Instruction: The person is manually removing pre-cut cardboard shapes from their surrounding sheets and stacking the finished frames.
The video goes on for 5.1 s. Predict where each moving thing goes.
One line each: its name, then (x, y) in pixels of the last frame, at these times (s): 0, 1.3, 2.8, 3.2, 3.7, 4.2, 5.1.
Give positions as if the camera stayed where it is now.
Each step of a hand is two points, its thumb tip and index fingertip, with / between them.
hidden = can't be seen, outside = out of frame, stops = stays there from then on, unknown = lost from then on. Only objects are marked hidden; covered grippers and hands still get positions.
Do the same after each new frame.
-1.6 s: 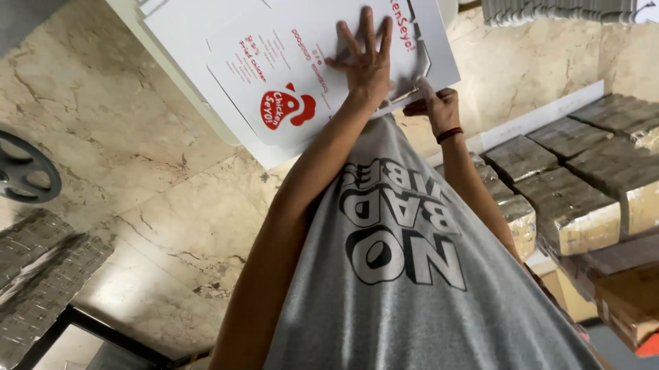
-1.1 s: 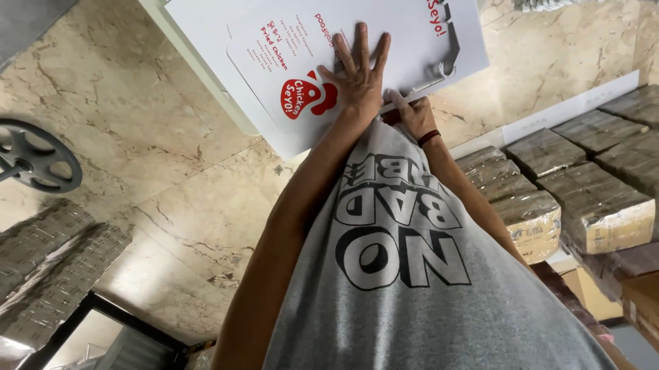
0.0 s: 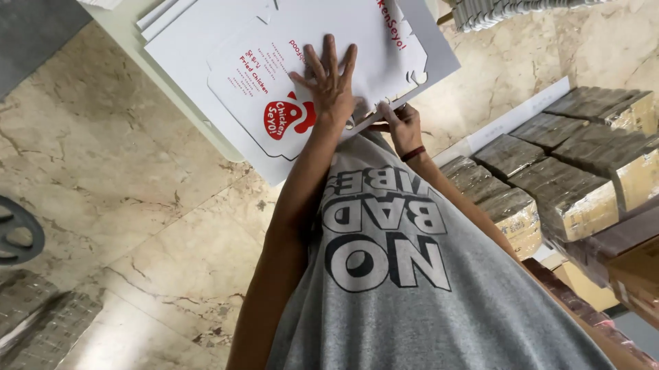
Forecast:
white cardboard border frame: (306, 70) (324, 46) (303, 42) (310, 48) outside outside outside
die-cut ChickenSeyo box blank: (314, 72) (309, 54) (309, 53) (315, 53) stops
left hand: (360, 101)/(355, 44) (326, 153)/(324, 132) (237, 134)/(203, 133) (250, 151)/(213, 157) (79, 9)/outside outside (196, 44)/(133, 12)
right hand: (381, 103)/(382, 114) (409, 42)/(422, 23) outside (403, 6)/outside outside outside outside

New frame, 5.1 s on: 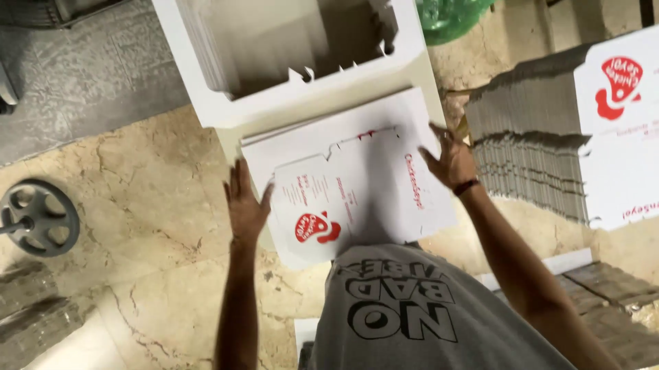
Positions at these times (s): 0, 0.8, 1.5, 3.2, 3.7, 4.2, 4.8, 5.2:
die-cut ChickenSeyo box blank: (358, 195) (358, 195) (358, 195) (358, 195) (358, 195) (363, 177) (375, 174) (382, 186)
left hand: (274, 180)/(243, 156) (375, 238)/(401, 216) (377, 249)/(404, 219) (392, 247)/(393, 215) (314, 201)/(278, 196) (312, 188)/(298, 185) (304, 188)/(292, 168) (322, 201)/(311, 181)
right hand: (419, 148)/(427, 122) (392, 248)/(394, 247) (392, 250)/(388, 253) (441, 275)/(443, 282) outside (423, 173)/(437, 156) (461, 178)/(462, 175) (465, 187)/(467, 180)

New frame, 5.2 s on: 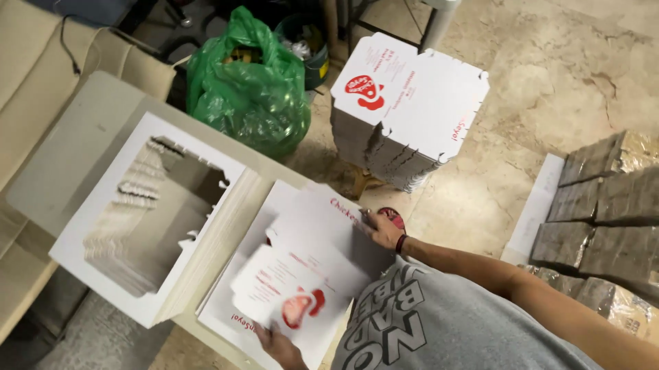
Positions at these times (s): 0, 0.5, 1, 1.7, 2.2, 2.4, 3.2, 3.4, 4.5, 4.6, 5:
die-cut ChickenSeyo box blank: (307, 269) (410, 65) (412, 91) (408, 95) stops
rectangular pre-cut ChickenSeyo cardboard sheet: (235, 303) (235, 303) (235, 303) (235, 303) (235, 303) (235, 303) (279, 272) stops
left hand: (274, 318)/(257, 310) (336, 40)/(327, 16) (348, 80)/(329, 75) (342, 85)/(309, 84) (258, 299)/(233, 301) (236, 299)/(208, 298) (235, 293)/(214, 297) stops
right hand: (358, 221)/(362, 214) (481, 105)/(476, 111) (484, 62)/(492, 63) (481, 57)/(485, 55) (374, 232)/(375, 218) (378, 238)/(377, 224) (370, 239)/(376, 226) stops

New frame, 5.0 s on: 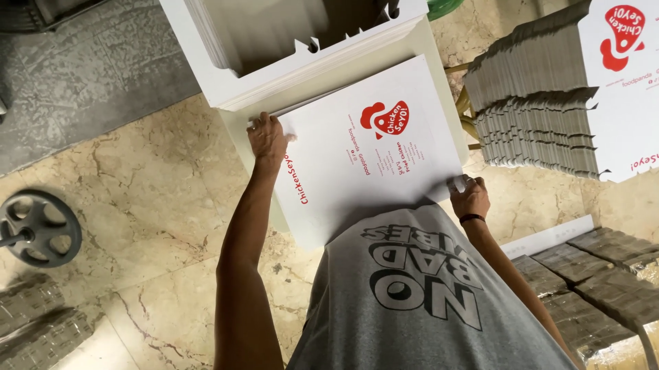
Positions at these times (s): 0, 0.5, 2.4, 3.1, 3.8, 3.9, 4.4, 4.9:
rectangular pre-cut ChickenSeyo cardboard sheet: (360, 150) (363, 152) (371, 159) (363, 156) (364, 154) (365, 153) (363, 153) (360, 156)
left hand: (293, 138)/(273, 126) (291, 136)/(274, 127) (291, 140)/(274, 119) (291, 134)/(276, 120) (290, 130)/(276, 117) (289, 130)/(276, 118) (292, 133)/(274, 117) (355, 109)/(358, 92)
right hand: (453, 185)/(464, 176) (454, 185)/(465, 177) (447, 187)/(449, 181) (444, 178)/(448, 180) (448, 176)/(448, 177) (450, 177)/(450, 177) (449, 183)/(454, 179) (453, 179)/(483, 164)

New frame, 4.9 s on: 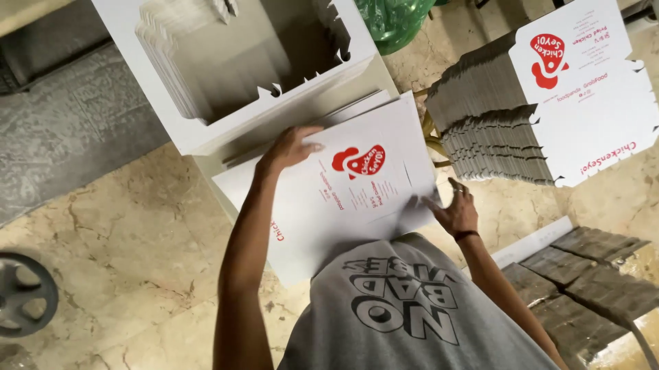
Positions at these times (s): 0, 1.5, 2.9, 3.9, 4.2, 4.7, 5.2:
rectangular pre-cut ChickenSeyo cardboard sheet: (329, 187) (328, 196) (338, 200) (333, 200) (330, 200) (332, 201) (343, 196)
left hand: (318, 145)/(320, 128) (243, 214)/(221, 199) (239, 194)/(231, 188) (387, 195)/(377, 154) (381, 194)/(375, 160) (368, 186)/(371, 152) (373, 195)/(359, 154)
right hand: (421, 200)/(447, 183) (405, 167)/(412, 169) (411, 219)/(415, 221) (413, 172)/(411, 175) (374, 143)/(386, 150) (373, 128)/(382, 132) (371, 134)/(373, 140)

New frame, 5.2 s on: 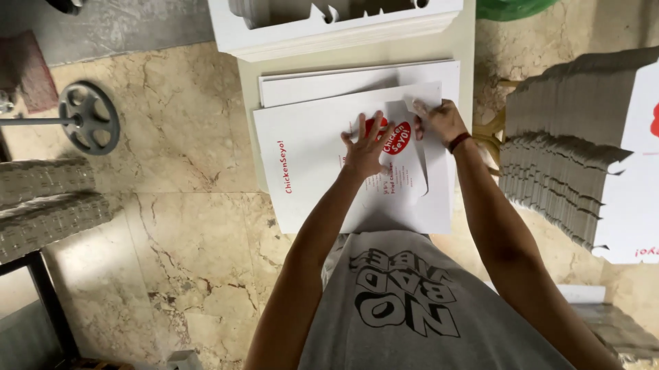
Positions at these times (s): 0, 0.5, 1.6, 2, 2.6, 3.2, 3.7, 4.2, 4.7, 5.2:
rectangular pre-cut ChickenSeyo cardboard sheet: (355, 162) (353, 159) (348, 162) (347, 164) (350, 176) (342, 172) (352, 174) (377, 175) (349, 154) (338, 169)
left hand: (387, 175)/(393, 127) (373, 171)/(395, 141) (350, 186)/(384, 184) (348, 204)/(381, 183) (307, 196)/(339, 206) (326, 208)/(359, 205) (317, 177)/(333, 147) (331, 142)/(323, 120) (282, 182)/(285, 175) (334, 235)/(335, 229)
right hand: (411, 110)/(412, 119) (478, 161)/(495, 157) (346, 234)/(350, 229) (369, 260)/(371, 258) (343, 221)/(341, 214) (346, 226)/(354, 213) (321, 238)/(326, 221) (343, 235)/(354, 238) (376, 239)/(389, 237) (408, 205)/(417, 209)

